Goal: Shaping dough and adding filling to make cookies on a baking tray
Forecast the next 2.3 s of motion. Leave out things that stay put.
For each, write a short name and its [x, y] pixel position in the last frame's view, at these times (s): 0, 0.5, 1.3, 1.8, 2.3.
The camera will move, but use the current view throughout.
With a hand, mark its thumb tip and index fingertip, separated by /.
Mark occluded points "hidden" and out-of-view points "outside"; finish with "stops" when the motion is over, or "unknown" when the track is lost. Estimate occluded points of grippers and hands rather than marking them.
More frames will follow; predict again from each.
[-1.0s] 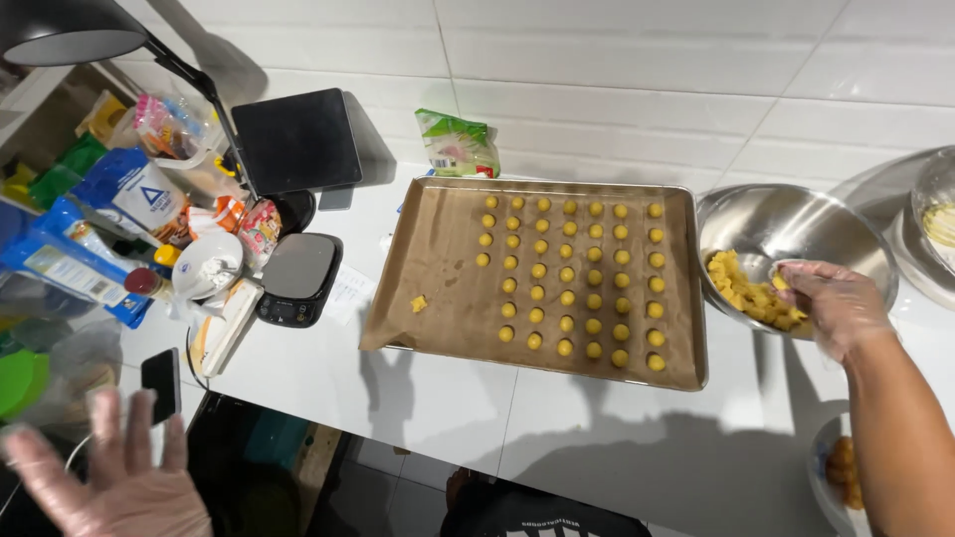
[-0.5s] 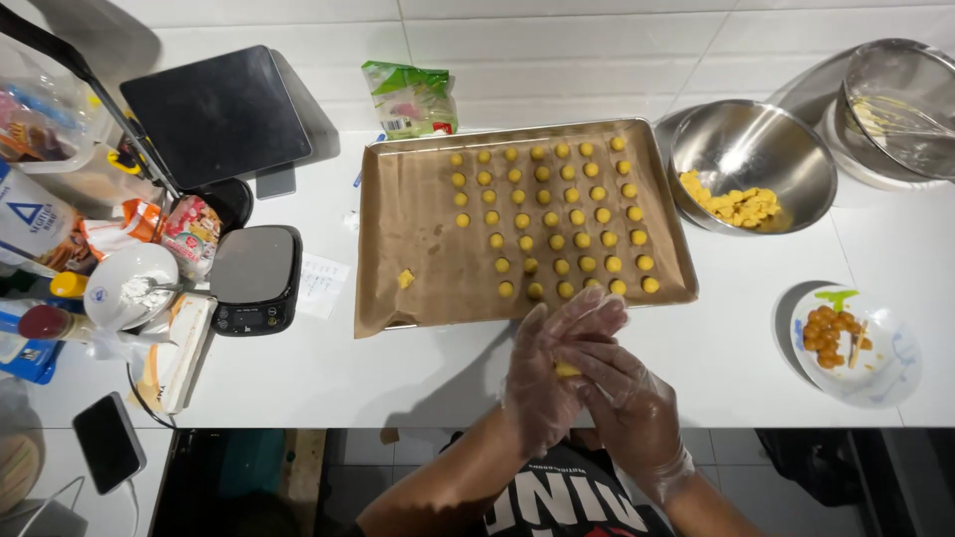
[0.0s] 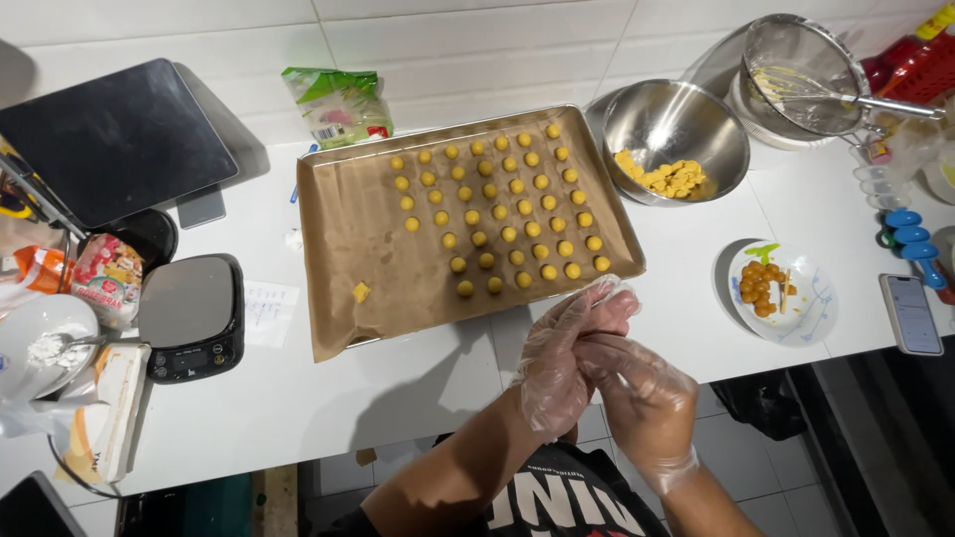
yellow dough piece: [577, 354] [615, 350] [618, 338] [613, 350] [623, 361]
small yellow dough scrap: hidden hidden [633, 295] [631, 306] [653, 323]
left hand: [587, 298]/[612, 285] [592, 287]/[656, 275] [593, 274]/[649, 259] [606, 287]/[651, 273] [626, 290]/[687, 277]
right hand: [593, 358]/[582, 353] [644, 318]/[639, 304] [652, 362]/[648, 330] [641, 343]/[631, 289] [625, 342]/[605, 328]

